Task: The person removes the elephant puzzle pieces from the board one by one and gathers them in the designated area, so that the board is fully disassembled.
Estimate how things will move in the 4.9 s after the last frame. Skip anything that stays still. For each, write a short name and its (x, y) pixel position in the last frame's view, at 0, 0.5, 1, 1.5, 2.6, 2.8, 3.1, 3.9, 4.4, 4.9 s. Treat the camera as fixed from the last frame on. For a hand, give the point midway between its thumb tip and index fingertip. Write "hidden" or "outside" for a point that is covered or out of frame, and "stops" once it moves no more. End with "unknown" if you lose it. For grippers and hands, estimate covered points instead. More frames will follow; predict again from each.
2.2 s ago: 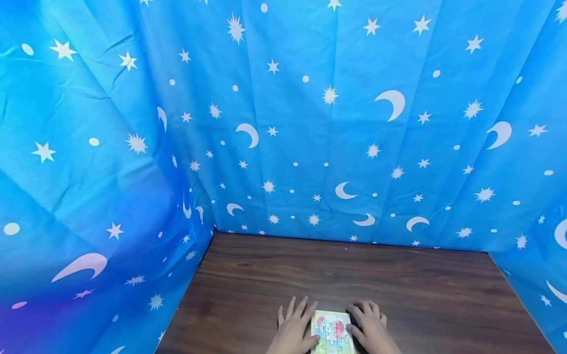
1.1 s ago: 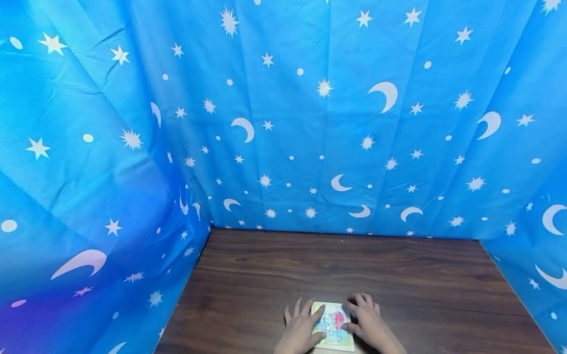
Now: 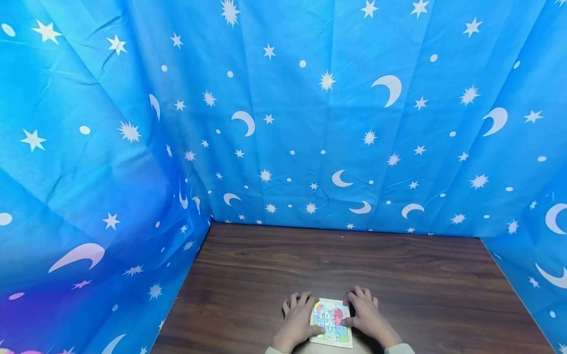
white and red corner puzzle piece: (339, 312) (339, 312) (339, 310) (341, 311) (355, 309) (367, 308) (388, 310) (410, 311) stops
right hand: (346, 315) (346, 314) (344, 313) (346, 314) (362, 307) (375, 306) (395, 308) (417, 309) (390, 304) (340, 310)

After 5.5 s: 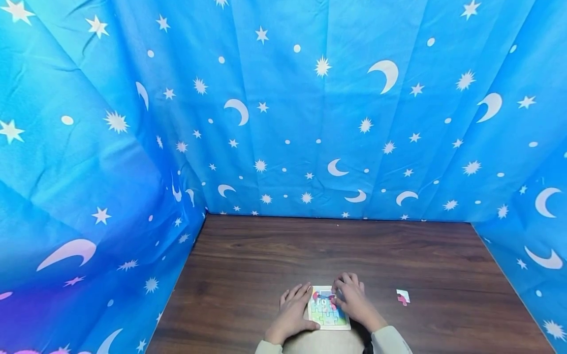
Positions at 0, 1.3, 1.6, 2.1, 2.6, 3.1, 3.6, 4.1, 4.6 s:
white and pale blue edge puzzle piece: (328, 295) (328, 291) (338, 288) (365, 288) (378, 290) stops
right hand: (336, 297) (337, 289) (350, 288) (376, 289) (389, 293) (387, 293) (366, 289) (330, 297) (323, 300)

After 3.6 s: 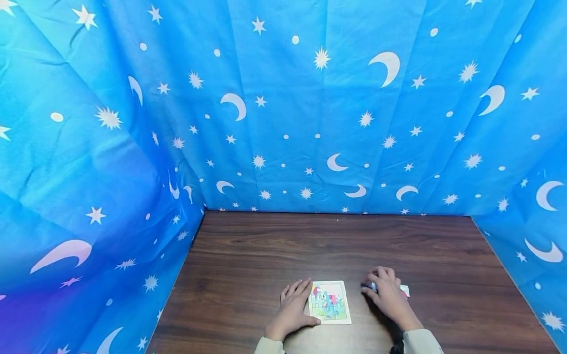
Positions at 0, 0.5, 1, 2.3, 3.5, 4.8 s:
yellow and pink corner puzzle piece: (317, 291) (317, 291) (317, 291) (317, 291) (320, 291) (355, 288)
right hand: (366, 285) (331, 293) (323, 297) (323, 296) (327, 295) (352, 292)

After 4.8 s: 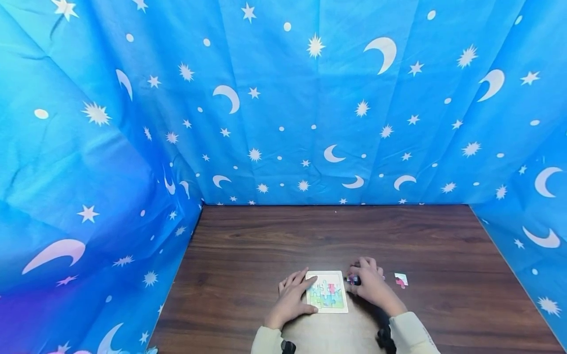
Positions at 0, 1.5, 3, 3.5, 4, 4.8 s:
red and blue edge puzzle piece: (335, 289) (335, 289) (335, 291) (350, 279) (384, 286) (403, 300)
left hand: (321, 292) (329, 304) (330, 305) (330, 305) (329, 301) (318, 291)
right hand: (350, 283) (344, 292) (345, 289) (359, 277) (394, 285) (410, 295)

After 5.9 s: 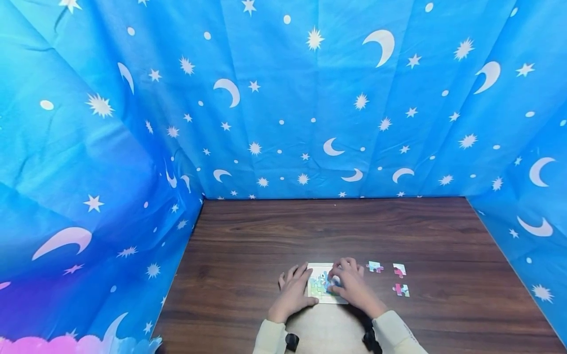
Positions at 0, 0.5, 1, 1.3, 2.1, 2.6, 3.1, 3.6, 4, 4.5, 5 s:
blue and white puzzle piece: (326, 281) (326, 282) (328, 283) (343, 279) (377, 285) stops
right hand: (332, 284) (334, 289) (335, 286) (351, 282) (385, 290) (376, 284) (331, 281) (326, 284) (326, 280) stops

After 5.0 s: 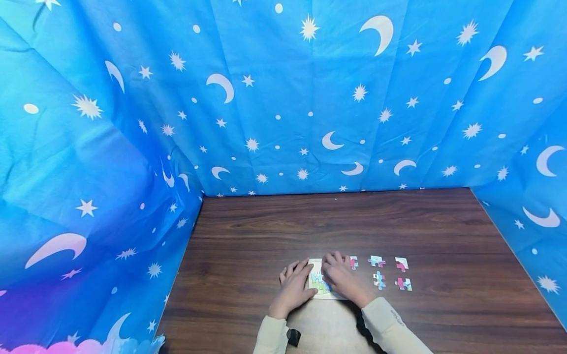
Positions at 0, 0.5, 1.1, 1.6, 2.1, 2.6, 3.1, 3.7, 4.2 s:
pale green and blue edge puzzle piece: (319, 278) (321, 274) (352, 280) stops
green and blue corner puzzle piece: (340, 288) (340, 288) (340, 288) (340, 288) (340, 288) (338, 287) (339, 286) (361, 294) (398, 299)
right hand: (328, 275) (330, 272) (361, 279) (366, 282) (350, 282) (343, 285) (344, 289) (367, 295) (405, 302)

